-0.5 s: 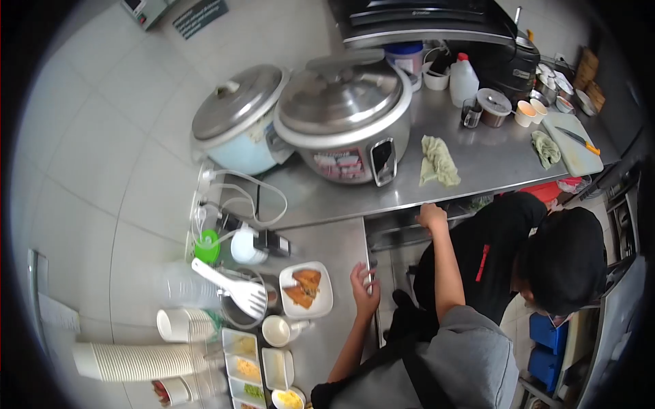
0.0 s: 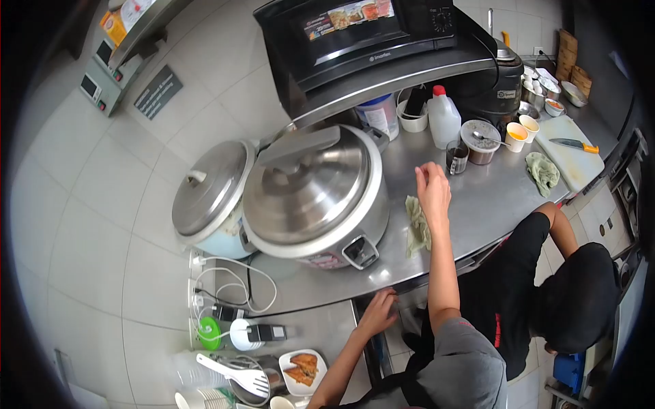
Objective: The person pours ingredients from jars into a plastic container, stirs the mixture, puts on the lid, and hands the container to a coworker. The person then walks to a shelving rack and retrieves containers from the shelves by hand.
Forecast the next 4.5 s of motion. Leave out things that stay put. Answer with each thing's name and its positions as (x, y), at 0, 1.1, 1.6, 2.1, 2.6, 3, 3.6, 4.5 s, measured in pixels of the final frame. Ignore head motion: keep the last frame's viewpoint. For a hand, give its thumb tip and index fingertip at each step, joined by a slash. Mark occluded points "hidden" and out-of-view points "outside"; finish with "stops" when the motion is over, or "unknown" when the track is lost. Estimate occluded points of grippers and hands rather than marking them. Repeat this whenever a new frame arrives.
left hand: (395, 312)/(396, 301) (418, 285)/(418, 265) unknown
right hand: (420, 168)/(425, 172) (366, 113)/(363, 109) unknown

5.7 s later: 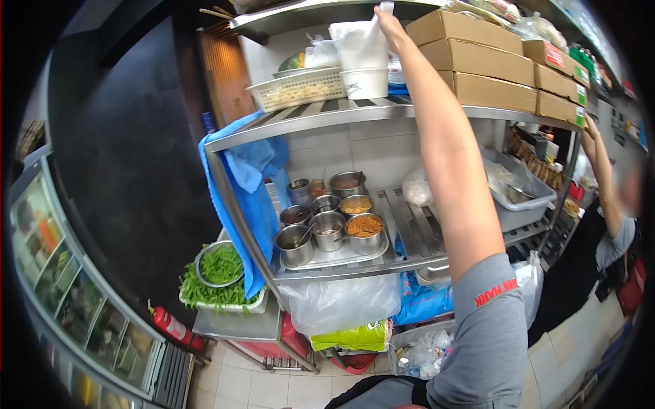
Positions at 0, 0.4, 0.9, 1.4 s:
folded white plastic bag: (380, 25) (387, 29) (540, 354) hidden
left hand: (290, 406)/(287, 403) (311, 367)/(310, 360) (477, 170)/(479, 146) (365, 66)/(356, 47)
right hand: (379, 4)/(380, 9) (386, 19)/(393, 9) (548, 368)/(569, 334) unknown

